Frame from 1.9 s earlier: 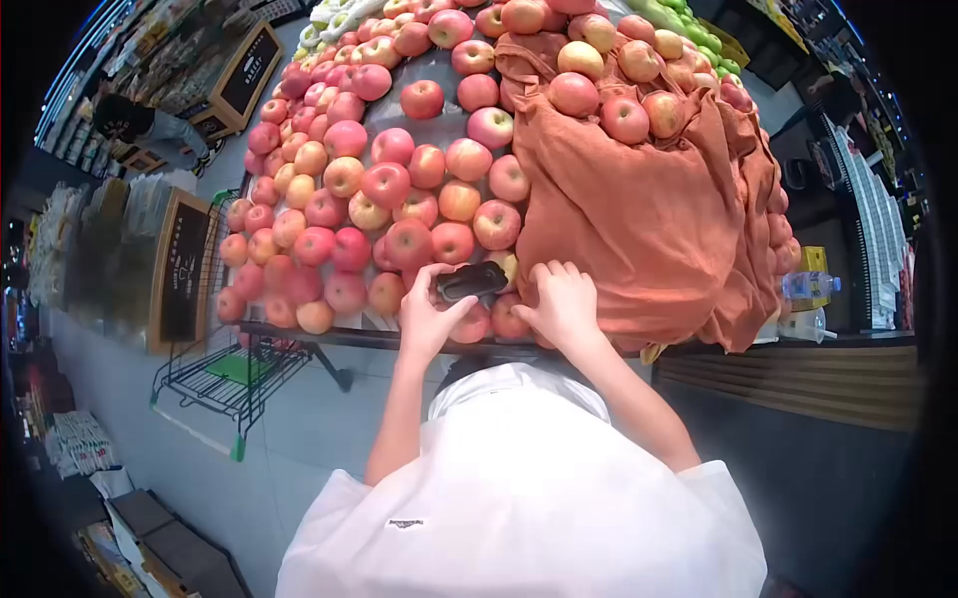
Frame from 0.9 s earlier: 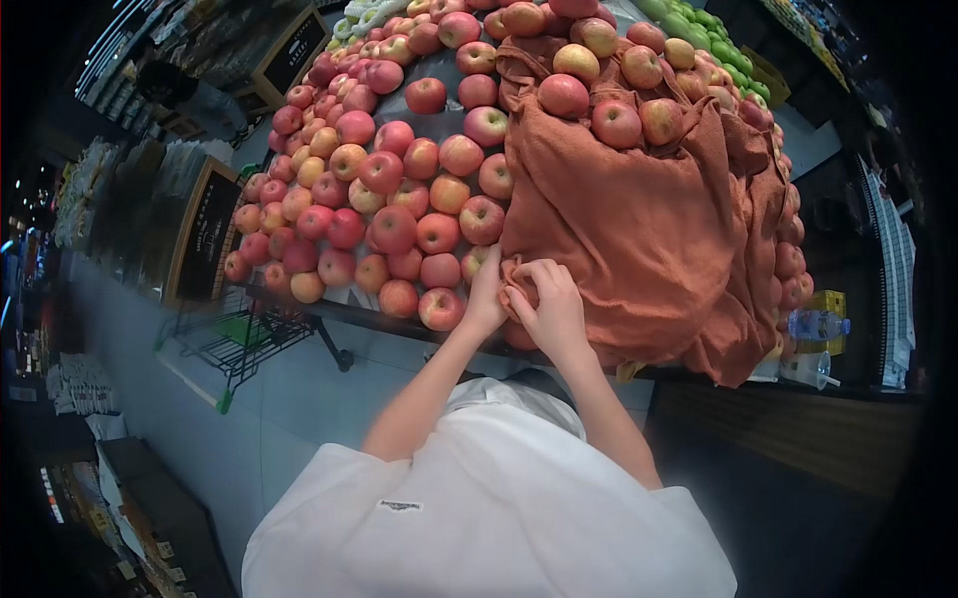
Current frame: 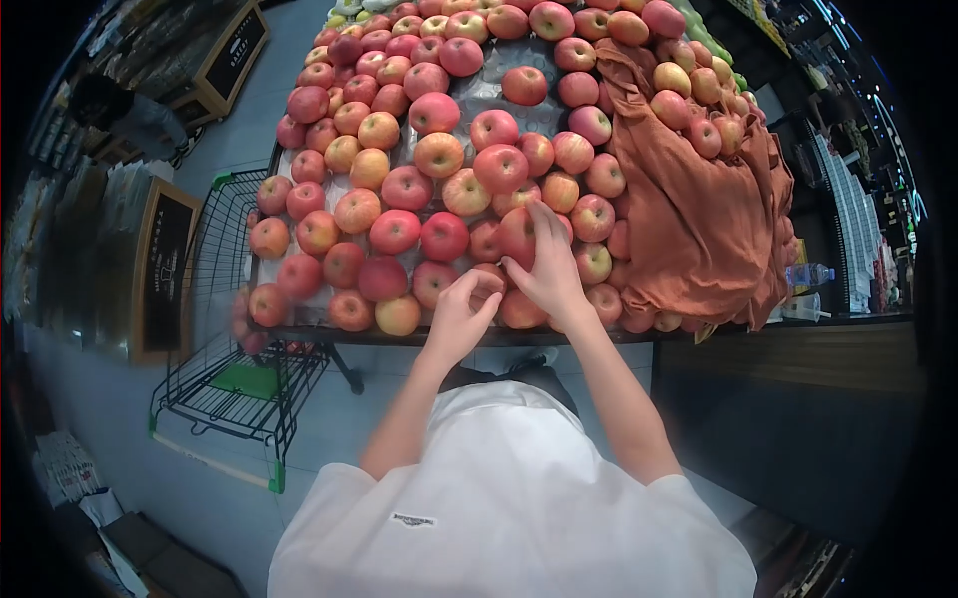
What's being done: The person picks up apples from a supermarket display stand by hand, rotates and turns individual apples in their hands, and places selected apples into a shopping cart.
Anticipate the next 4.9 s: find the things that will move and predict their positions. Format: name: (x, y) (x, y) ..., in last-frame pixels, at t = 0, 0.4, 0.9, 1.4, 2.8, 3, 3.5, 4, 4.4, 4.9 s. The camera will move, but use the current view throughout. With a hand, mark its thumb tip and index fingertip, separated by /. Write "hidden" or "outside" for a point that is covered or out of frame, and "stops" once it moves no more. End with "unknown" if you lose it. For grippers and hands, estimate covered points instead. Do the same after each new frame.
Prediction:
large pink-red apple: (521, 235) (557, 286) (540, 305) (604, 410) (571, 415) (535, 380) (471, 346) (473, 356) (452, 394) (372, 277)
left hand: (499, 294)/(497, 285) (535, 325)/(518, 275) (513, 279)/(565, 294) (599, 446)/(593, 410) (586, 439)/(607, 424) (534, 371)/(550, 352) (455, 307)/(486, 313) (392, 401)/(386, 334) (456, 405)/(467, 378) (337, 257)/(378, 244)
right hand: (512, 258)/(533, 201) (592, 267)/(551, 263) (624, 368)/(600, 347) (647, 413)/(610, 383) (595, 388)/(575, 373) (561, 381)/(541, 358) (478, 321)/(470, 306) (528, 330)/(497, 311) (492, 344)/(467, 340) (440, 350)/(432, 313)

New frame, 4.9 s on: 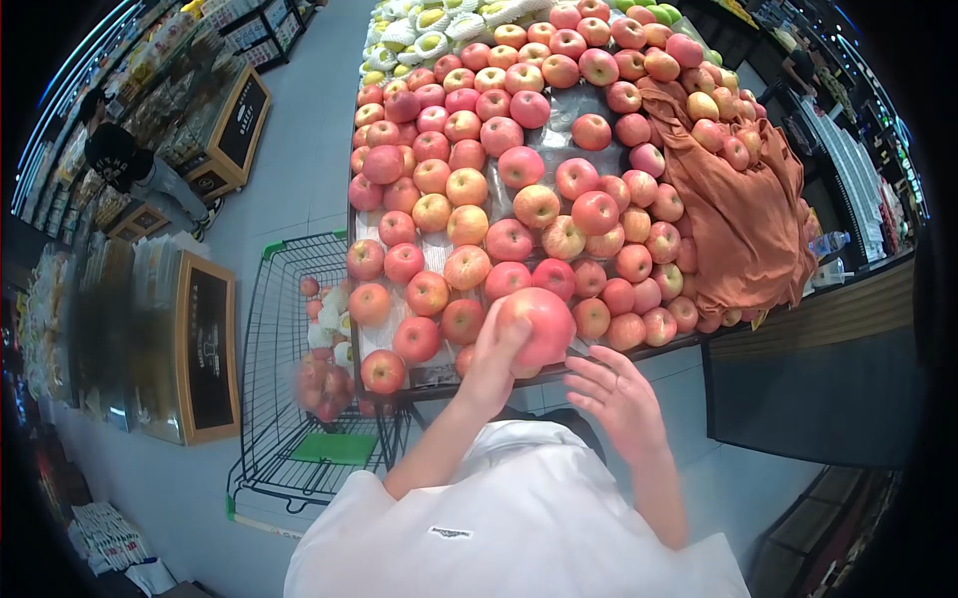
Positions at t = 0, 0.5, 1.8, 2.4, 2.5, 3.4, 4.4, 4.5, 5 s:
large pink-red apple: (534, 327) (533, 137) (572, 96) stops
left hand: (518, 314)/(532, 297) (540, 119)/(530, 120) (579, 83)/(562, 78) (601, 156)/(601, 128) (626, 218)/(631, 193) (616, 294)/(616, 288) (572, 337)/(559, 321) stops
right hand: (619, 376)/(594, 348) (612, 401)/(610, 387) (636, 426)/(637, 419) (624, 396)/(624, 388) (626, 387)/(626, 379) (673, 317)/(670, 312) (647, 327)/(645, 324) stops

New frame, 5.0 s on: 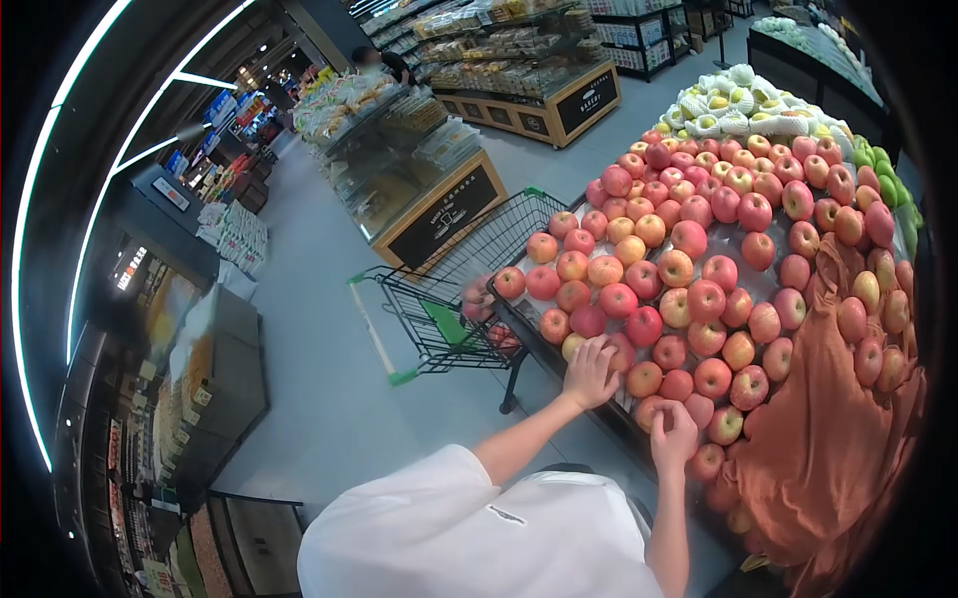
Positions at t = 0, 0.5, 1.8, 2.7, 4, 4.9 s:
left hand: (617, 373)/(613, 345) (619, 373)/(614, 348) (597, 343)/(601, 312) stops
right hand: (660, 410)/(658, 407) (662, 410)/(661, 408) (680, 416)/(676, 413) (687, 413)/(683, 408) stops

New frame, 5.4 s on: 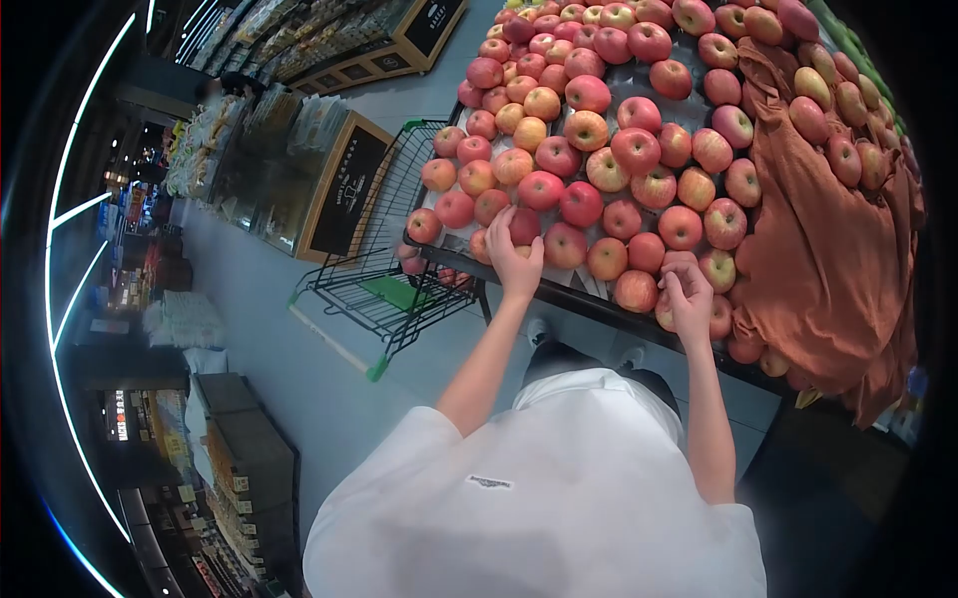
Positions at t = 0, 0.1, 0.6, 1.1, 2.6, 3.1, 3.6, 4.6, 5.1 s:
red apple with yellow top: (424, 226) (424, 226) (420, 223) (398, 192) (424, 227) stops
red-orange apple: (635, 149) (635, 149) (635, 149) (635, 149) (635, 149) (635, 149) (635, 149) (633, 146) (613, 251)
left hand: (535, 240)/(516, 210) (513, 229)/(503, 210) (464, 226)/(453, 187) (368, 190)/(398, 172) (558, 258)/(567, 237) (655, 292)/(660, 263) (654, 286)/(652, 271) (645, 161)/(627, 127) (599, 215)/(616, 233)
right hand: (668, 274)/(664, 270) (668, 272)/(665, 269) (667, 264)/(667, 261) (672, 259)/(671, 258) (735, 295)/(723, 307) (665, 288)/(670, 302) (662, 290)/(668, 301) (667, 279)/(670, 293) (599, 266)/(630, 233)

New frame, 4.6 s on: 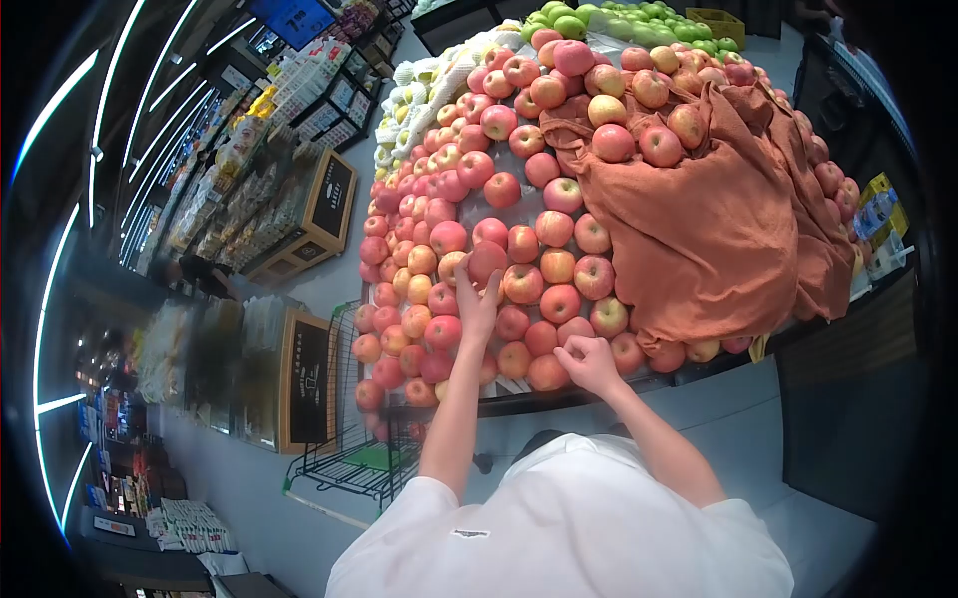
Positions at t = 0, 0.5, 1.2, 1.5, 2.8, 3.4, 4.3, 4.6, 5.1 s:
red-orange apple: (488, 263) (504, 352) (487, 414) (497, 439) (502, 536) (510, 564) (489, 507) (489, 480) (512, 417)
left hand: (497, 271)/(474, 252) (478, 331)/(501, 337) (468, 430)/(465, 407) (474, 453)/(476, 430) (491, 545)/(503, 524) (501, 596)/(507, 581) (467, 485)/(500, 509) (468, 461)/(494, 459) (477, 409)/(492, 404)
right hand: (557, 349)/(568, 358) (486, 369)/(504, 333) (465, 425)/(486, 401) (474, 449)/(496, 428) (490, 568)/(509, 536) (532, 560)/(501, 542) (493, 537)/(504, 511) (456, 504)/(468, 464) (493, 434)/(500, 394)

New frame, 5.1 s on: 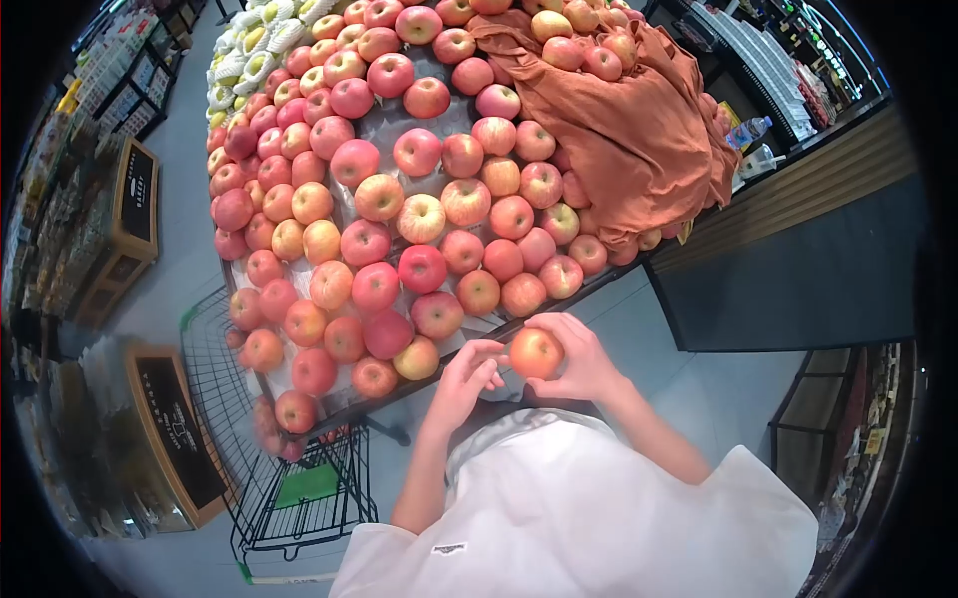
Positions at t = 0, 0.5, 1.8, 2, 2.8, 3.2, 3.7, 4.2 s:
red-orange apple: (534, 351) (569, 199) (553, 168) stops
yellow-orange apple: (331, 284) (331, 284) (331, 283) (328, 286) (549, 303) (582, 266) (557, 173) (549, 151)
left hand: (493, 361)/(501, 348) (546, 310)/(536, 299) (343, 297)/(320, 266) (346, 298)/(312, 264) (544, 297)/(535, 287) (585, 257)/(572, 241) (604, 176)/(561, 145) (589, 161)/(556, 120)
right hand: (534, 378)/(532, 327) (580, 219)/(580, 171) (570, 266)/(570, 261) (563, 283)/(560, 280) (567, 326)/(562, 263) (619, 283)/(610, 226) (644, 235)/(636, 199) (649, 241)/(642, 225)

